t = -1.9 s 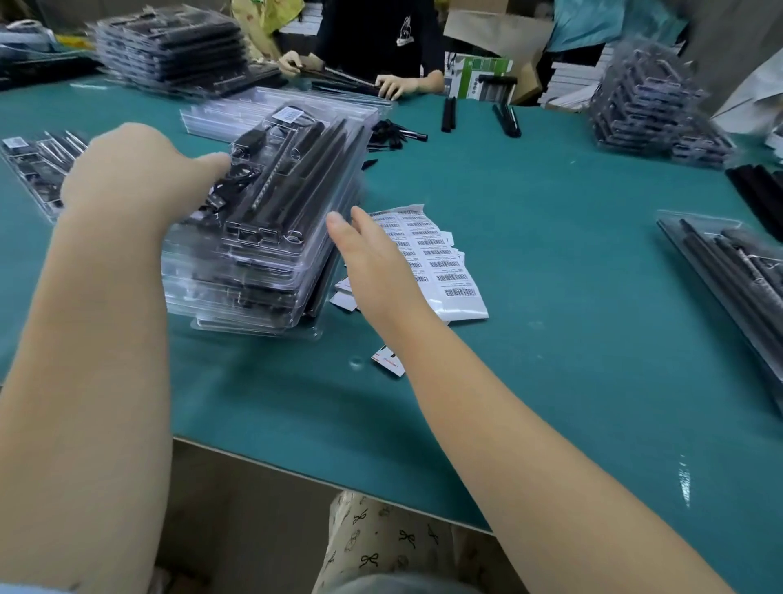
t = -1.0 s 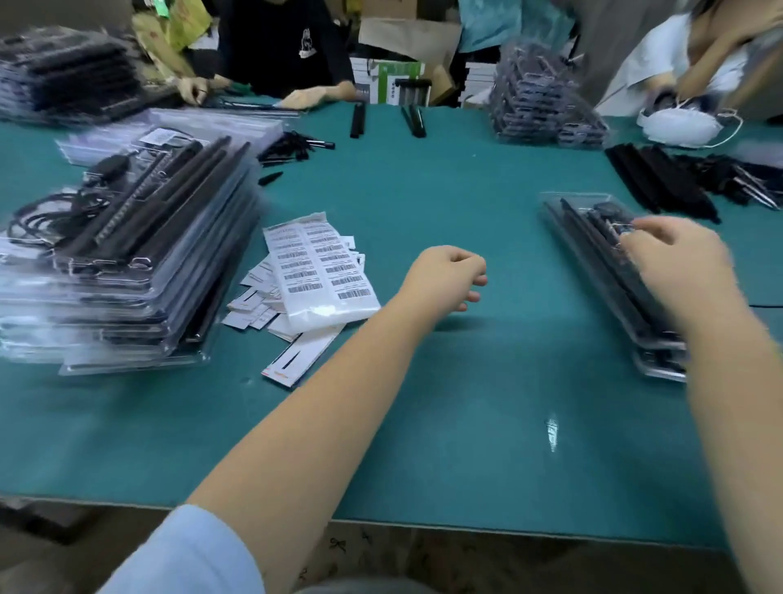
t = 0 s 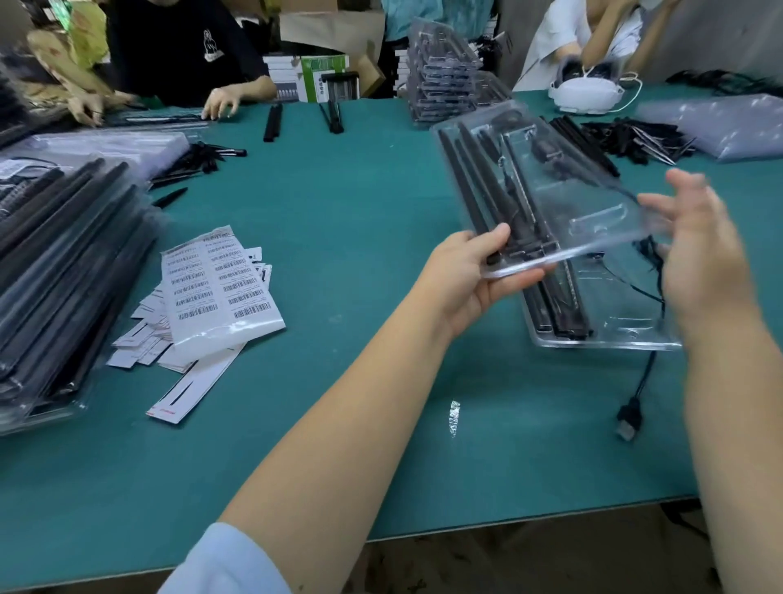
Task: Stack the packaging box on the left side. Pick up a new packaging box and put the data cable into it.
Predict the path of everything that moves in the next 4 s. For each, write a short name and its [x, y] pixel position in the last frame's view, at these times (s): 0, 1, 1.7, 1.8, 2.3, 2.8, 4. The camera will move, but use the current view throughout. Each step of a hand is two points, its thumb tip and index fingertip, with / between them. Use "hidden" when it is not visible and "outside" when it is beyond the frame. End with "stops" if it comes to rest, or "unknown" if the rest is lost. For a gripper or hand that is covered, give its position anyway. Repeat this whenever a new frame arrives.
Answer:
clear blister package with black lamp rods: [538, 186] [258, 228] [255, 278] stops
black coiled USB cable: [655, 263] [411, 217] [405, 237] [394, 237] [369, 248] [340, 265] [354, 281]
left hand: [512, 227]/[514, 238] [277, 266]/[288, 274] [273, 296]/[261, 280] [291, 269]/[297, 251] [373, 247]/[365, 233] [339, 242]/[350, 245] [396, 294]/[358, 304]
right hand: [685, 177]/[657, 169] [415, 190]/[398, 224] [400, 234]/[401, 247] [392, 234]/[389, 248] [372, 260]/[354, 248] [359, 285]/[372, 250] [376, 271]/[364, 264]

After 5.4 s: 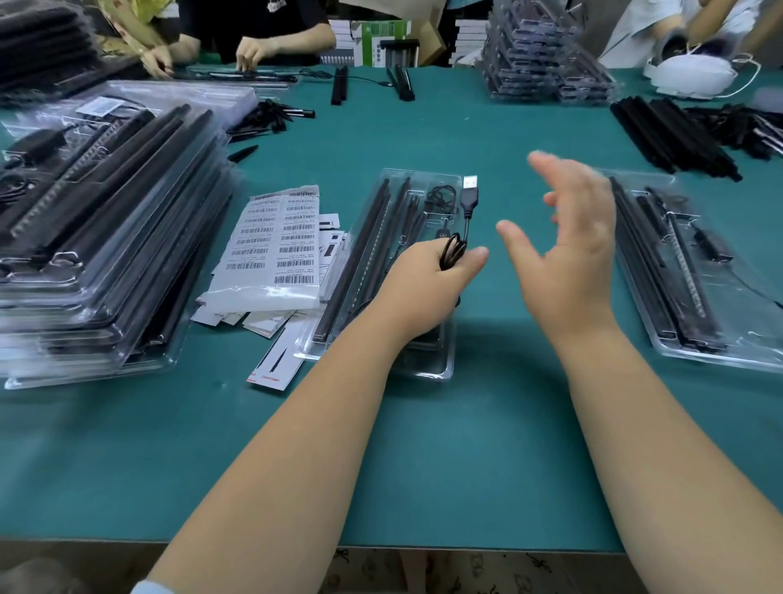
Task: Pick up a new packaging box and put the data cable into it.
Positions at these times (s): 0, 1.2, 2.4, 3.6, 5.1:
clear blister package with black lamp rods: [394, 257] [394, 257] [394, 257] [404, 259] [411, 262]
black coiled USB cable: [453, 251] [434, 242] [444, 246] [503, 252] [452, 296]
left hand: [483, 250]/[449, 274] [461, 218]/[453, 266] [462, 222]/[459, 234] [445, 303]/[435, 252] [438, 295]/[404, 223]
right hand: [507, 224]/[528, 167] [477, 266]/[464, 249] [435, 304]/[428, 261] [483, 252]/[488, 261] [436, 294]/[463, 301]

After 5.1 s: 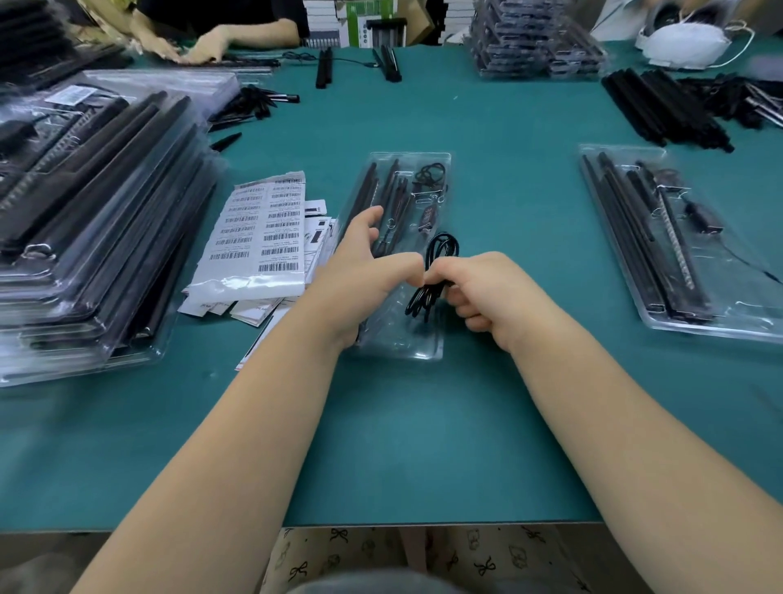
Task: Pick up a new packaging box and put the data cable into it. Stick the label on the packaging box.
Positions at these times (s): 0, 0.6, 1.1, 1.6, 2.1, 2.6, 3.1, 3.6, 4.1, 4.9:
black coiled USB cable: [432, 274] [417, 280] [421, 278] [414, 279] stops
small white grow light card: hidden hidden hidden hidden hidden hidden [301, 233] [301, 233] [301, 233] [366, 226]
sheet of barcode labels: [253, 238] [253, 238] [253, 238] [253, 238] [253, 238] [253, 238] [253, 194] [241, 219] [234, 230] [234, 230]
left hand: [423, 276]/[389, 206] [418, 274]/[394, 211] [433, 276]/[427, 238] [418, 321]/[420, 254] [439, 320]/[420, 249] [381, 257]/[383, 230] [257, 233]/[282, 220] [287, 259]/[261, 252] [309, 259]/[284, 235] [370, 234]/[354, 210]
right hand: [424, 276]/[450, 282] [416, 273]/[428, 288] [429, 298]/[434, 324] [444, 296]/[430, 308] [451, 282]/[439, 272] [472, 280]/[445, 253] [471, 280]/[446, 256] [473, 281]/[447, 260] [472, 280]/[447, 258] [472, 282]/[440, 196]

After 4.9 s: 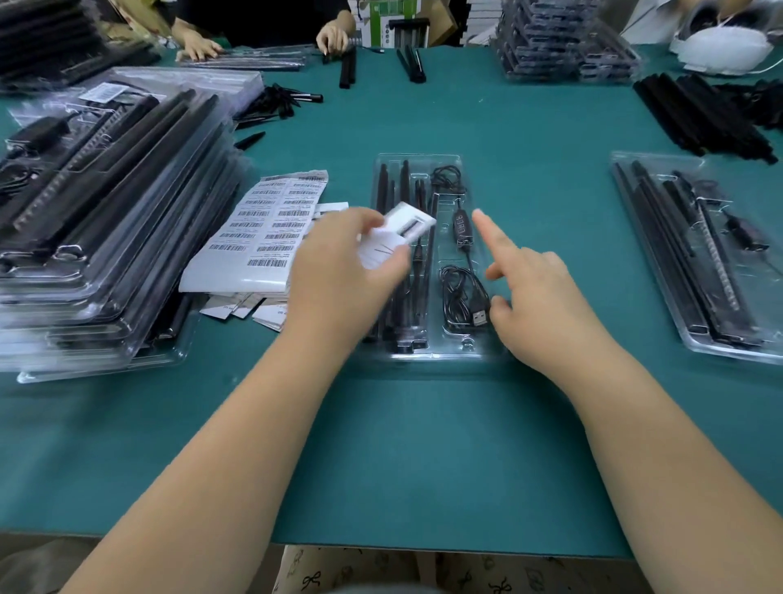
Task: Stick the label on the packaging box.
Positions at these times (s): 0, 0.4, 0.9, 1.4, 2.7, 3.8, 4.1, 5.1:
small white grow light card: [395, 234] [471, 292] [529, 265] [525, 307] [475, 287] [459, 282] stops
left hand: [398, 242]/[382, 216] [508, 349]/[463, 257] [510, 342]/[472, 267] [498, 307]/[471, 290] [482, 295]/[458, 311] [454, 306]/[463, 261] [456, 303]/[465, 263] [477, 328]/[465, 262]
right hand: [501, 294]/[472, 205] [495, 284]/[459, 273] [531, 262]/[533, 250] [517, 298]/[513, 298] [464, 274]/[483, 279] [468, 293]/[457, 271] [456, 300]/[456, 276] [492, 285]/[485, 285]

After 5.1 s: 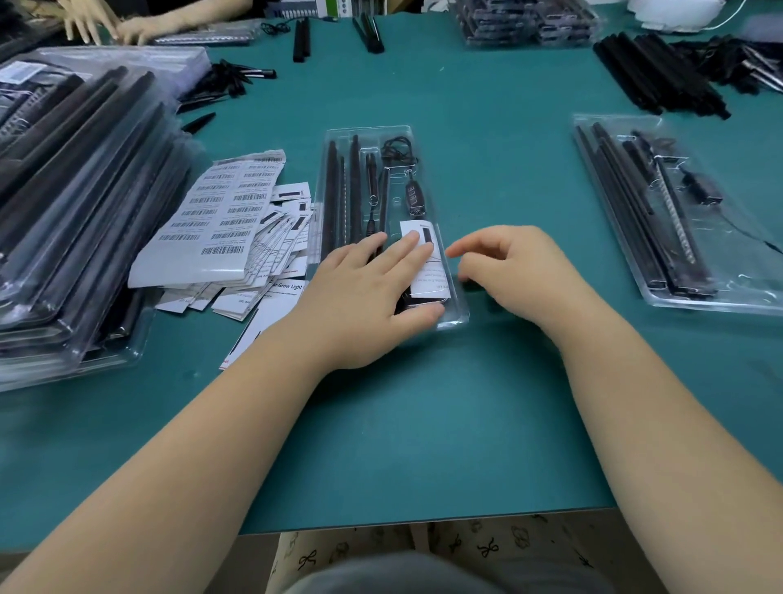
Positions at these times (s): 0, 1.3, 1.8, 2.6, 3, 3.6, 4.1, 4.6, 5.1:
clear blister package with black lamp rods: [382, 224] [380, 205] [400, 180] [419, 244] [428, 261] [418, 284] [411, 281] [431, 292] [422, 346]
black coiled USB cable: hidden hidden [456, 210] [385, 283] [388, 335] [374, 365] [368, 373] [390, 384] [436, 452]
small white grow light card: [423, 260] [426, 218] [430, 167] [379, 273] [383, 333] [367, 364] [359, 372] [383, 366] [424, 456]
left hand: [443, 300]/[429, 235] [445, 296]/[417, 210] [389, 179]/[386, 154] [382, 241]/[393, 204] [383, 224]/[382, 241] [369, 242]/[369, 248] [362, 241]/[355, 235] [359, 217]/[363, 228] [256, 182]/[269, 205]
right hand: [457, 256]/[449, 256] [430, 272]/[458, 269] [482, 211]/[504, 227] [437, 187]/[465, 187] [433, 246]/[430, 241] [414, 271]/[416, 263] [407, 267]/[414, 254] [430, 262]/[424, 261] [428, 319]/[402, 308]

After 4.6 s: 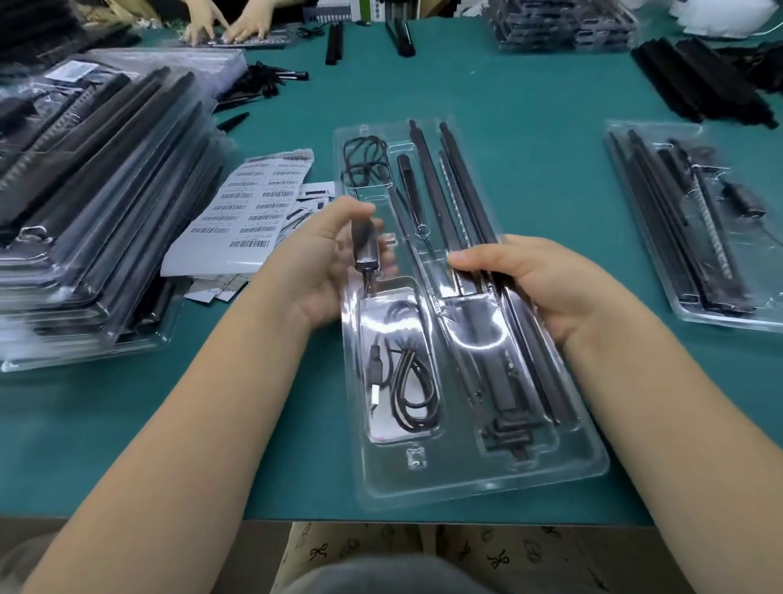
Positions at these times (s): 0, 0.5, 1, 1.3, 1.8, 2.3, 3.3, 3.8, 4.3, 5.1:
clear blister package with black lamp rods: [450, 294] [439, 347] [434, 353] [434, 353] [480, 249] [472, 256] [464, 251] [455, 255] [460, 255] [438, 237]
black coiled USB cable: [405, 383] [448, 454] [454, 471] [456, 470] [438, 307] [433, 276] [424, 266] [420, 275] [427, 274] [401, 252]
small white grow light card: [399, 365] [435, 459] [439, 472] [442, 473] [428, 307] [425, 275] [421, 268] [416, 271] [420, 268] [395, 252]
left hand: [382, 217]/[386, 228] [285, 179]/[296, 202] [279, 196]/[276, 208] [273, 193]/[271, 203] [412, 268]/[413, 268] [384, 263]/[410, 235] [412, 240]/[449, 258] [408, 264]/[436, 275] [404, 240]/[423, 280] [371, 249]/[396, 253]
right hand: [451, 264]/[445, 263] [446, 320]/[420, 308] [443, 331]/[423, 312] [446, 328]/[430, 315] [503, 210]/[497, 229] [492, 229]/[507, 210] [494, 225]/[517, 207] [441, 232]/[508, 223] [436, 238]/[507, 210] [425, 291]/[421, 303]

